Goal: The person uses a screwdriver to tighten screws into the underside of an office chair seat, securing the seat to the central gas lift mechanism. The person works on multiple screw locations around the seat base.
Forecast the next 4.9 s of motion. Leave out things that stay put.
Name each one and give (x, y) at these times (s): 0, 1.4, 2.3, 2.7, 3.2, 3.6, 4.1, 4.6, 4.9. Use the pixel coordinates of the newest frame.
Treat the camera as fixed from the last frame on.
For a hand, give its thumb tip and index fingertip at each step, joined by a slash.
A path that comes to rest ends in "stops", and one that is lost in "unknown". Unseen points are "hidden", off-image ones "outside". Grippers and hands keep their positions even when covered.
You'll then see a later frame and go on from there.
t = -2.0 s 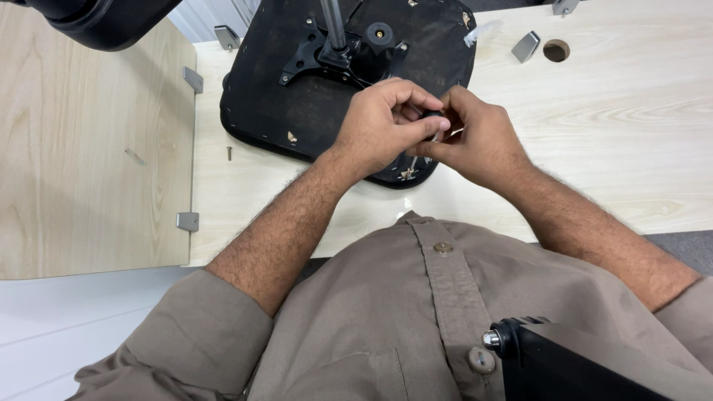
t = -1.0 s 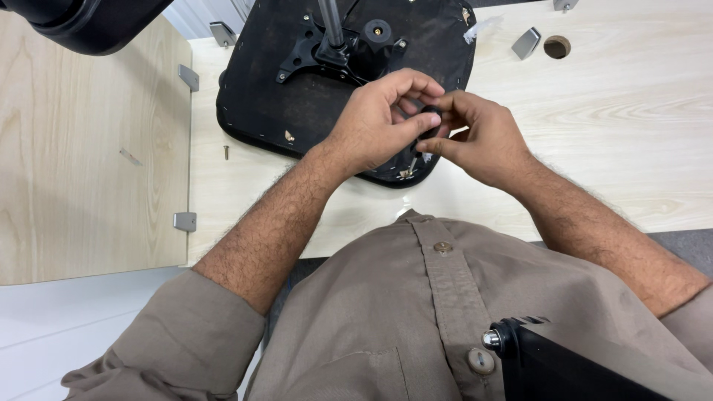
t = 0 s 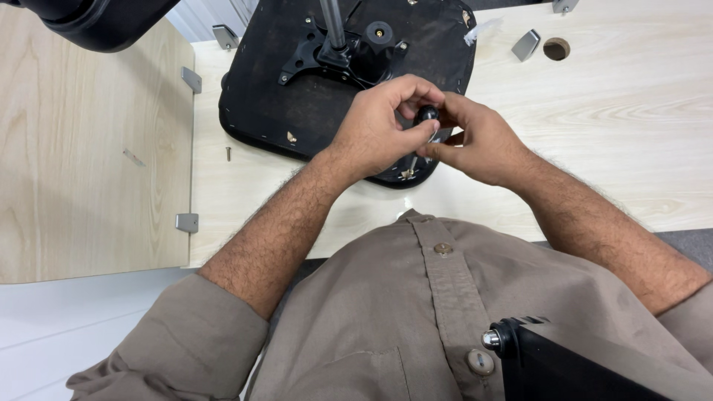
left hand: (435, 127)/(439, 102) (445, 130)/(432, 107) (436, 129)/(441, 106) (451, 124)/(444, 104) (456, 126)/(445, 113) (450, 131)/(439, 103) (451, 135)/(444, 108) (447, 134)/(453, 106) (452, 131)/(450, 110)
right hand: (419, 151)/(425, 116) (430, 139)/(443, 117) (429, 146)/(431, 117) (427, 147)/(436, 115) (434, 139)/(445, 114) (436, 145)/(443, 118) (437, 144)/(441, 118) (438, 144)/(439, 117) (432, 146)/(444, 116)

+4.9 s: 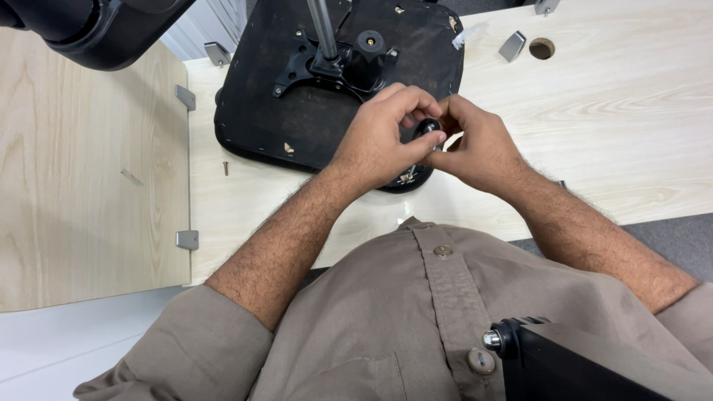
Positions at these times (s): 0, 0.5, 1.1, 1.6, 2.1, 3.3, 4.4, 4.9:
black-handled screwdriver: (426, 131) (421, 130) (423, 125) (418, 127) (418, 128) (420, 127) (419, 130) (407, 126)
left hand: (440, 137)/(437, 116) (443, 135)/(432, 120) (436, 132)/(429, 110) (434, 129)/(425, 100) (432, 130)/(424, 101) (428, 132)/(428, 107) (432, 136)/(429, 116) (427, 132)/(416, 114)
right hand: (422, 152)/(432, 122) (424, 148)/(431, 121) (423, 143)/(426, 102) (424, 138)/(424, 94) (421, 140)/(422, 96) (422, 139)/(423, 92) (424, 147)/(432, 122) (420, 152)/(420, 122)

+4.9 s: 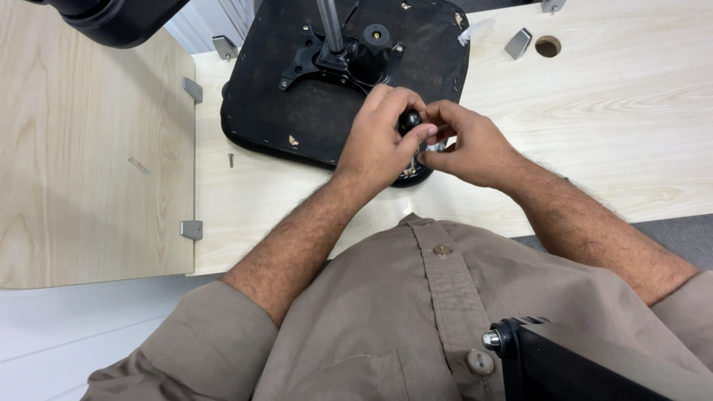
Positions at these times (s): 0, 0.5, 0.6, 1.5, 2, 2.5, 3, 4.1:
black-handled screwdriver: (410, 126) (417, 128) (421, 127) (425, 130) stops
left hand: (430, 132)/(420, 114) (437, 135)/(430, 113) (433, 136)/(432, 107) (437, 141)/(425, 114) (428, 137)/(439, 112) (435, 138)/(443, 122) (434, 135)/(442, 120) (433, 139)/(433, 121)

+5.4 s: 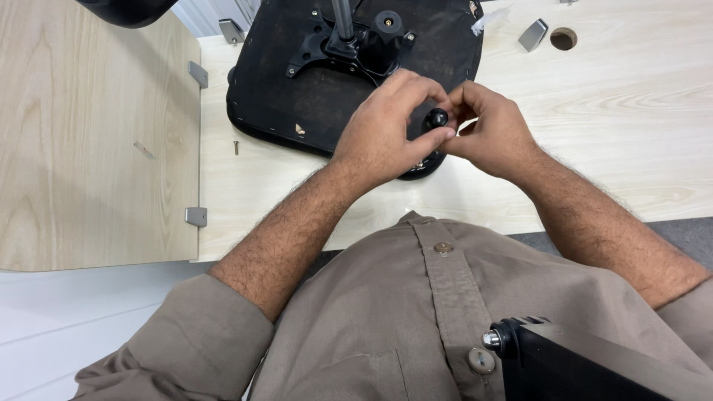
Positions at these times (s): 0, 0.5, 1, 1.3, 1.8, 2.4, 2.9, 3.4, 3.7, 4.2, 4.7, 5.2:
left hand: (444, 134)/(437, 109) (440, 132)/(431, 97) (441, 129)/(436, 103) (438, 121)/(440, 108) (432, 122)/(433, 107) (433, 123)/(439, 107) (431, 125)/(441, 109) (437, 126)/(446, 101) (438, 135)/(432, 120) (439, 132)/(429, 117) (435, 128)/(424, 116) (434, 124)/(420, 111)
right hand: (433, 140)/(443, 118) (428, 139)/(438, 116) (431, 135)/(441, 112) (423, 145)/(431, 110) (422, 145)/(427, 110) (425, 141)/(427, 113) (425, 139)/(426, 107) (424, 142)/(424, 110) (422, 143)/(437, 121) (422, 144)/(437, 120) (422, 141)/(435, 116) (420, 141)/(433, 112)

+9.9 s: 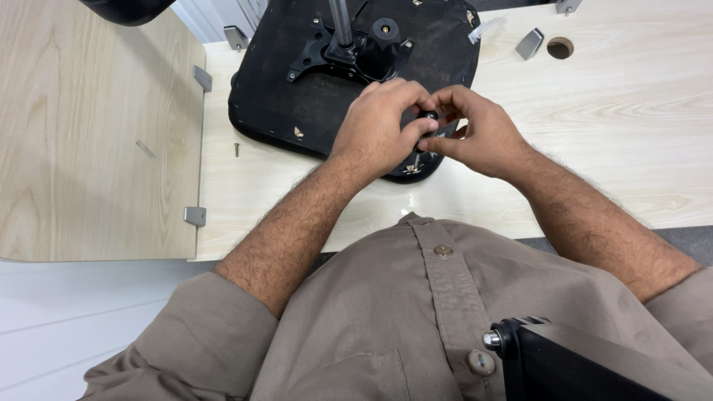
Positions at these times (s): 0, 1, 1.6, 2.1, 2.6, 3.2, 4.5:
left hand: (432, 125)/(429, 112) (443, 134)/(433, 122) (442, 127)/(426, 117) (445, 124)/(435, 108) (448, 134)/(432, 120) (441, 130)/(434, 115) (440, 126)/(438, 114)
right hand: (424, 143)/(432, 114) (420, 147)/(436, 124) (429, 142)/(430, 117) (432, 136)/(433, 115) (430, 144)/(424, 126) (429, 145)/(427, 115) (434, 140)/(422, 123)

